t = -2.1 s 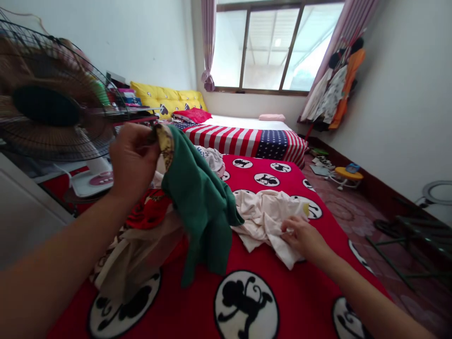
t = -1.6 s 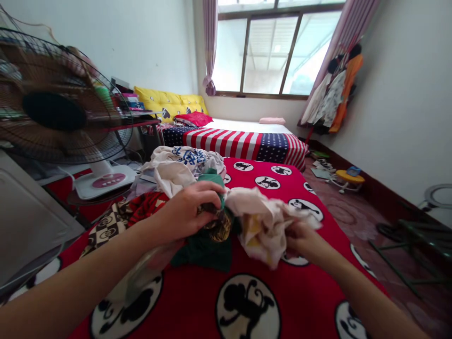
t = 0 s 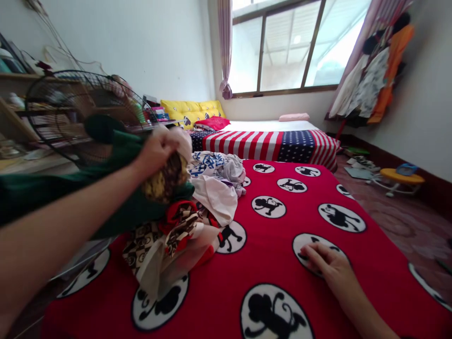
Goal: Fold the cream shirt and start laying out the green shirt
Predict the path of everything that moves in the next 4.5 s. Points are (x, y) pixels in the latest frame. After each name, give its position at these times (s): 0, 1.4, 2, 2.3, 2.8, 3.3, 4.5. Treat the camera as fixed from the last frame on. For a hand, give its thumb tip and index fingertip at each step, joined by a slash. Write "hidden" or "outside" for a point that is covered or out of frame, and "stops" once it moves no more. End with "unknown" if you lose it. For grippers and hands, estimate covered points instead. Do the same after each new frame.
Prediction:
green shirt with gold print: (117, 184) (138, 221) (141, 229) stops
cream T-shirt: (181, 143) (189, 188) (186, 184) stops
left hand: (192, 173)/(195, 177) (183, 184)/(179, 176) (287, 230)/(292, 218) (282, 232)/(284, 222) (282, 234)/(285, 223) (281, 232)/(284, 223) (225, 209)/(226, 210)
right hand: (305, 247)/(303, 254) (297, 251)/(299, 259) (300, 249)/(301, 260) (300, 247)/(301, 259) (299, 246)/(300, 256) (300, 250)/(302, 262) (300, 255)/(302, 263)

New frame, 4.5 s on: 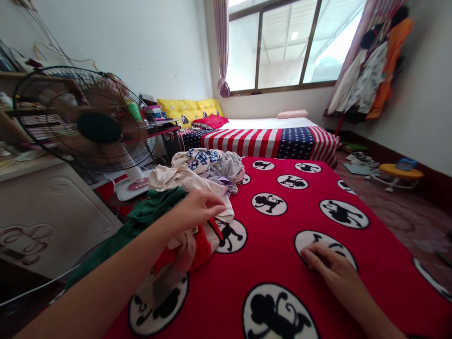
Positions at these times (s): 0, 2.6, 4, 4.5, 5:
cream T-shirt: (185, 181) (329, 254) (302, 246) (300, 279) (308, 264)
left hand: (225, 206)/(225, 208) (287, 295)/(307, 293) (317, 260)/(324, 256) (279, 227)/(301, 212) unknown
right hand: (303, 252)/(304, 260) (362, 243)/(373, 223) (342, 251)/(312, 227) outside (401, 251)/(404, 225)

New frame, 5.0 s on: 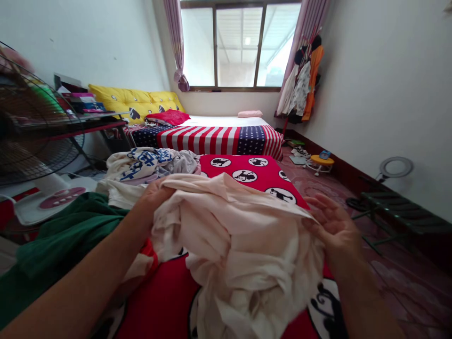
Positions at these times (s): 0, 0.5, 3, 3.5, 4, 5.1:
cream T-shirt: (240, 250) (232, 265) (237, 258) (240, 242) (245, 241) (232, 234)
right hand: (301, 222)/(306, 202) (260, 252)/(260, 225) unknown

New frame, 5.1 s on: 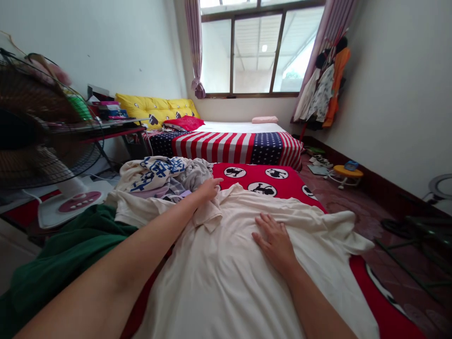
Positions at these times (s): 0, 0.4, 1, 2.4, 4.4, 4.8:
cream T-shirt: (247, 264) (250, 265) (252, 266) (256, 255) (261, 247) (260, 248)
left hand: (218, 187)/(224, 183) (202, 186)/(207, 182) (184, 218)/(189, 209) (236, 188)/(231, 183) (239, 193)/(241, 181) (253, 204)/(252, 193)

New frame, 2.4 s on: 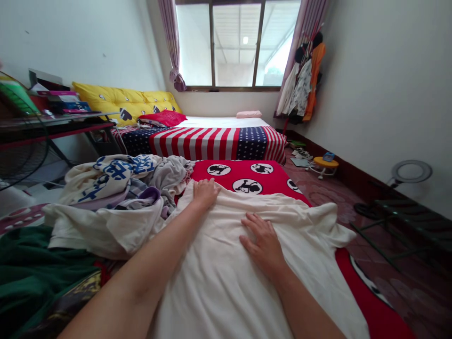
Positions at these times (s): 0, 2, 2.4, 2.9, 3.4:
cream T-shirt: (244, 259) (250, 249) (249, 250) (247, 256) (254, 262)
left hand: (220, 187)/(214, 182) (224, 192)/(225, 179) (239, 203)/(237, 191) (236, 201)/(235, 191) (235, 201)/(236, 192)

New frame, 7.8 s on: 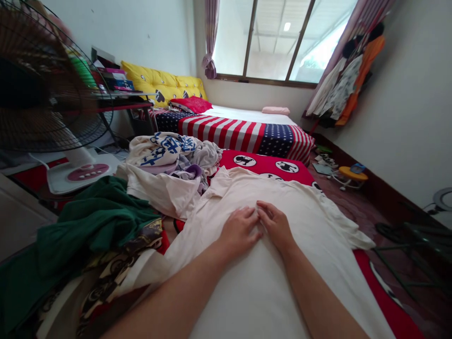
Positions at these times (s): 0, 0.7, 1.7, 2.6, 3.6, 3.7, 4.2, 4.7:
cream T-shirt: (261, 250) (259, 247) (266, 244) (274, 247) (265, 277) (263, 276) (265, 292) (291, 284)
left hand: (259, 229)/(260, 215) (219, 198)/(215, 184) (221, 169)/(226, 170) (266, 220)/(271, 212) (150, 294)/(168, 264) (147, 299)/(158, 277) (167, 330)/(161, 333) outside
right hand: (259, 210)/(256, 203) (258, 212)/(253, 211) (258, 209)/(254, 208) (269, 203)/(269, 198) (260, 210)/(259, 201) (260, 212)/(259, 202) (269, 184)/(262, 180) (292, 187)/(287, 183)

